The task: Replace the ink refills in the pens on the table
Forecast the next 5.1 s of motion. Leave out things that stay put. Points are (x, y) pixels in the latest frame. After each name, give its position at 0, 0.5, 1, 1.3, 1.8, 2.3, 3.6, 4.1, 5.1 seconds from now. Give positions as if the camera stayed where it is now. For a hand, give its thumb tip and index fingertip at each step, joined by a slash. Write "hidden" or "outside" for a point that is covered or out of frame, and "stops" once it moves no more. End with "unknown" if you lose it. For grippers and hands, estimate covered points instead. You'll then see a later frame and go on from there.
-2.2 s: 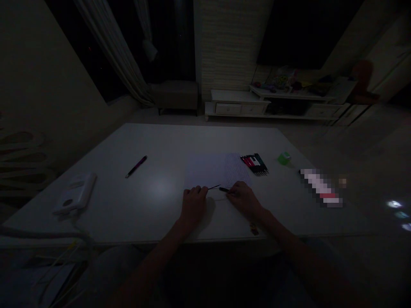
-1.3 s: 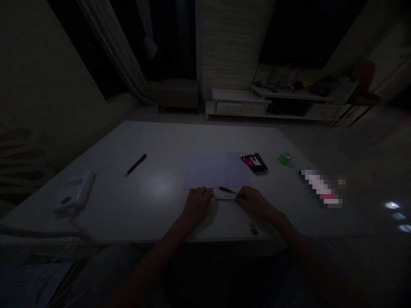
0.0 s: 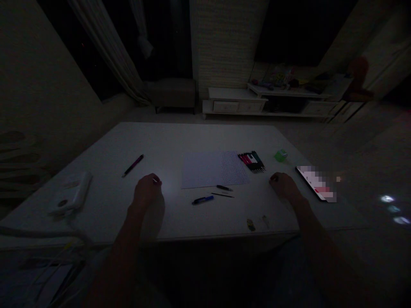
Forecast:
blue pen (barrel): (203, 200) (209, 198) (205, 192) (204, 192) (210, 198) (212, 201) (209, 192) (210, 192) (202, 184)
thin ink refill: (222, 195) (221, 195) (223, 191) (222, 190) (220, 196) (218, 197) (217, 194) (218, 193) (211, 178)
left hand: (159, 183)/(159, 183) (212, 202)/(210, 197) (205, 193)/(206, 190) (204, 192)/(205, 190) (210, 199)/(213, 198) (212, 202)/(214, 197) (210, 197)/(211, 196) (211, 198)/(212, 197) (205, 185)/(206, 190)
right hand: (271, 181)/(271, 180) (229, 198)/(230, 196) (232, 192)/(231, 192) (233, 191)/(231, 192) (228, 197)/(226, 197) (223, 200)/(221, 200) (226, 191)/(224, 191) (224, 193)/(222, 193) (229, 190)/(228, 184)

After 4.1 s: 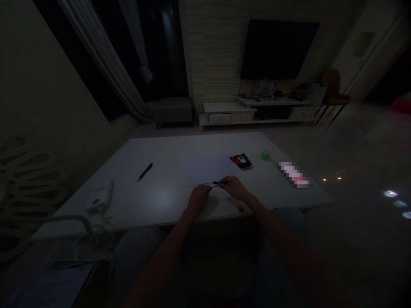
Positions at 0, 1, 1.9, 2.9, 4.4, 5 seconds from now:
blue pen (barrel): (209, 189) (202, 179) (202, 182) (209, 186) stops
thin ink refill: (215, 187) (208, 175) (207, 180) hidden hidden hidden
left hand: (210, 191)/(210, 191) (204, 180)/(205, 184) (202, 183)/(203, 186) (210, 189)/(211, 185) stops
right hand: (218, 185)/(218, 185) (222, 183)/(222, 179) (219, 176)/(219, 175) (214, 179)/(217, 189) stops

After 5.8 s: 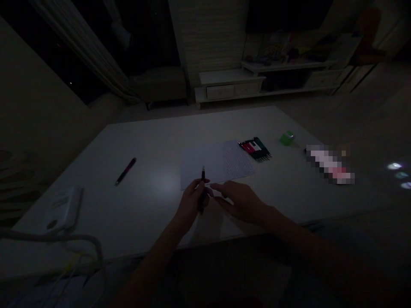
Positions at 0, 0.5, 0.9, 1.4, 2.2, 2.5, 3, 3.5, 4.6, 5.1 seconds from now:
blue pen (barrel): (202, 193) (213, 184) (262, 164) (266, 167) (244, 162) (242, 164) (240, 167) (239, 154) (264, 143) (263, 146)
black pen grip section: (203, 175) (230, 177) (253, 179) (254, 180) (232, 168) (231, 171) (229, 172) (240, 171) hidden hidden
right hand: (218, 200)/(211, 187) (221, 197)/(214, 192) (267, 143)/(268, 157) (269, 148)/(271, 158) (233, 158)/(233, 163) (230, 165)/(228, 168) (229, 168)/(228, 173) (237, 160)/(236, 150) (267, 145)/(268, 138) (266, 145)/(265, 142)

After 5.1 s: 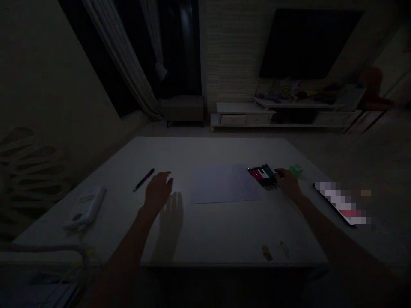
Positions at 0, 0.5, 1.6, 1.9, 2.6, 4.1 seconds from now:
purple pen (barrel): (147, 176) hidden (219, 200) (222, 202) (218, 200) (216, 201)
black pen grip section: (138, 186) hidden (228, 198) stops
right hand: (276, 174)/(274, 170) (261, 174)/(258, 173) (231, 191)/(235, 207) (232, 193)/(239, 206) (230, 193)/(230, 204) (229, 201)/(230, 200)

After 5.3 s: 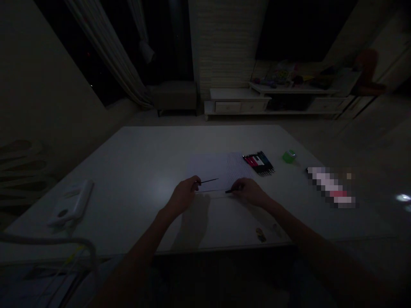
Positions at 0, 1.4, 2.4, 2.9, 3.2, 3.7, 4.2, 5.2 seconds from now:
purple pen (barrel): (197, 183) (204, 194) (218, 210) (212, 211) (212, 211) (217, 212) (204, 189) (210, 194)
thin ink refill: (209, 181) (215, 196) (228, 203) (226, 203) (226, 203) (226, 204) (229, 186) (217, 194)
left hand: (196, 186)/(202, 186) (211, 196)/(210, 200) (221, 216)/(230, 207) unknown
right hand: (233, 192)/(232, 190) (222, 196)/(223, 196) (235, 192)/(237, 193) (270, 187)/(267, 184) (275, 187)/(271, 183) (234, 206)/(231, 202) (238, 189)/(236, 189) (230, 194)/(227, 195)

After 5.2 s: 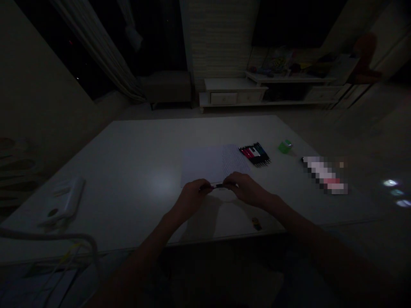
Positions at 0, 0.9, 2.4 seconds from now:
right hand: (226, 186)/(223, 187) (224, 185)/(220, 182) (226, 179)/(223, 178)

